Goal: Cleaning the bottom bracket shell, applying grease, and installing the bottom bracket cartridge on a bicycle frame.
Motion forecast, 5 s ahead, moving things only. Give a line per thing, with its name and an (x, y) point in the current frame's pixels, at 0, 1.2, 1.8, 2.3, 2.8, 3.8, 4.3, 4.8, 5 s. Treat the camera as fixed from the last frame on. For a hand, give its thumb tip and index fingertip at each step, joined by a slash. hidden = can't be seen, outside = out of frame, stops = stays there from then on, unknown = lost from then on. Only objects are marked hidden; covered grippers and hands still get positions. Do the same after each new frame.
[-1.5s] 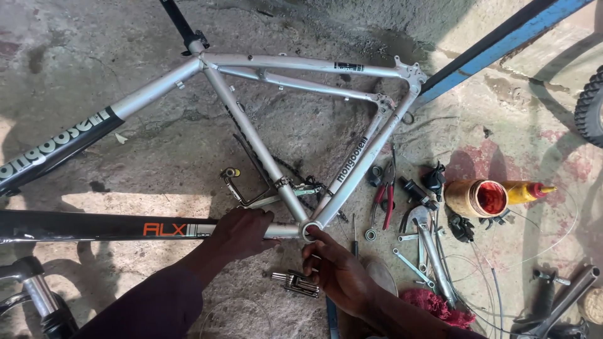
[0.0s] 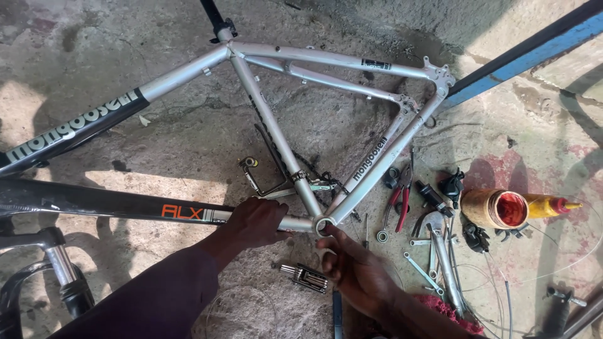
red cloth rag: (447, 314) (447, 314) (447, 314) (447, 314) (447, 314) (447, 314) outside (470, 233) (499, 245)
left hand: (285, 237)/(277, 218) (287, 235)/(279, 216) (285, 235)/(279, 217) (286, 235)/(279, 215) (285, 234)/(279, 216) (296, 231)/(294, 219) (361, 294)/(353, 279) (347, 226)/(361, 219) (344, 224)/(357, 222)
right hand: (343, 237)/(325, 229) (324, 268)/(329, 220) (310, 266)/(321, 228) (380, 230)/(331, 226) (367, 214)/(317, 218) (365, 270)/(355, 250) (436, 324)/(431, 326) (355, 272)/(350, 259) (350, 276)/(350, 258)

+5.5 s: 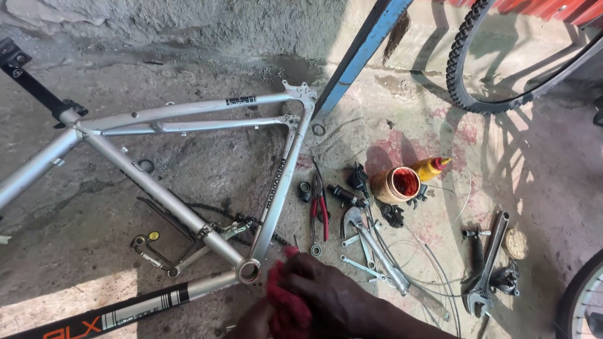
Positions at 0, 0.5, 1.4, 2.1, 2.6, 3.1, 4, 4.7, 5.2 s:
red cloth rag: (286, 301) (419, 303) hidden hidden hidden hidden hidden hidden hidden
black bottom bracket cartridge: (346, 196) (346, 196) (346, 196) (346, 196) (341, 203) outside hidden hidden hidden
left hand: (283, 298)/(298, 291) (254, 292)/(248, 287) (216, 300)/(209, 283) (215, 301)/(213, 279) (214, 311)/(209, 290) outside outside outside unknown
right hand: (286, 299)/(276, 287) (415, 300)/(426, 291) (310, 210)/(312, 200) (353, 210)/(352, 209) (339, 205)/(358, 206) outside outside outside outside

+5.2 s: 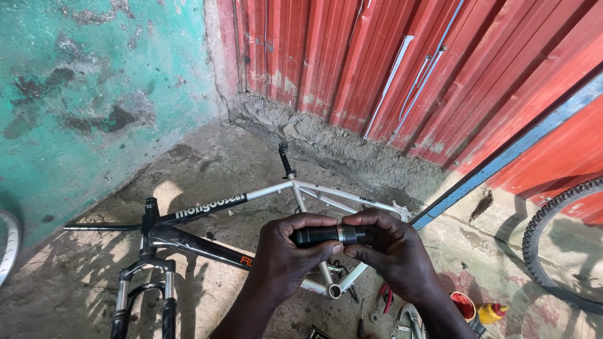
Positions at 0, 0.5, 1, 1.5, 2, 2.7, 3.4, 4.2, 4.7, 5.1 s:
black bottom bracket cartridge: (319, 235) (319, 237) (316, 239) (318, 226) (314, 229) (308, 238) (282, 254) stops
black bottom bracket cup: (355, 234) (354, 236) (352, 239) (366, 225) (352, 238) (364, 262) (345, 281) (339, 283) stops
left hand: (337, 255)/(334, 228) (335, 256)/(335, 230) (331, 256)/(332, 232) (323, 236)/(327, 219) (299, 215)/(312, 224) (303, 227)/(305, 232) (281, 236)/(281, 245) (283, 241)/(283, 247) stops
right hand: (349, 254)/(347, 226) (345, 255)/(341, 228) (343, 258)/(342, 231) (366, 243)/(363, 216) (353, 246)/(350, 230) (361, 276)/(358, 263) (344, 288)/(343, 276) (339, 290)/(337, 281) (338, 289)/(336, 284) (335, 288)/(340, 275)

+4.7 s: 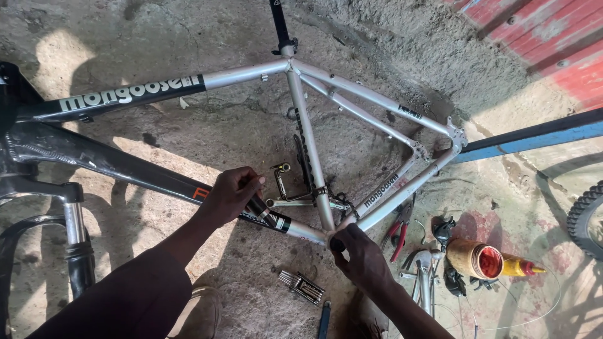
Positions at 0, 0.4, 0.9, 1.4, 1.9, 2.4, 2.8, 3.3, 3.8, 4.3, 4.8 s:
black bottom bracket cartridge: (257, 207) (255, 204) (257, 206) (256, 206) (256, 206) (257, 204) (275, 214) (287, 221) stops
left hand: (262, 182)/(259, 189) (262, 182)/(259, 190) (261, 182)/(259, 190) (261, 183)/(260, 190) (262, 183)/(260, 190) (262, 180)/(261, 188) (278, 188)/(275, 196) (291, 198)/(288, 202) stops
right hand: (336, 250)/(335, 246) (332, 250)/(341, 235) (337, 248)/(336, 242) (332, 251)/(342, 235) (333, 252)/(340, 234) (334, 248)/(342, 236) (335, 254)/(340, 237) (334, 251)/(344, 237) (335, 246)/(341, 241) (334, 246)/(342, 239) (338, 252)/(333, 243)

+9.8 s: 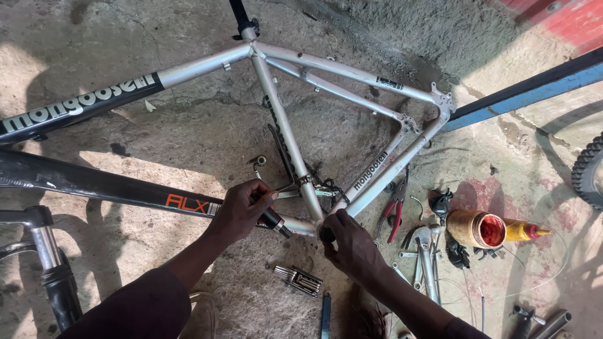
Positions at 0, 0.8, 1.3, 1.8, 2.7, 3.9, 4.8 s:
right hand: (327, 238)/(325, 231) (321, 239)/(332, 224) (327, 237)/(326, 228) (324, 233)/(334, 219) (325, 232)/(325, 230) (326, 235)/(325, 233) (326, 235)/(321, 233)

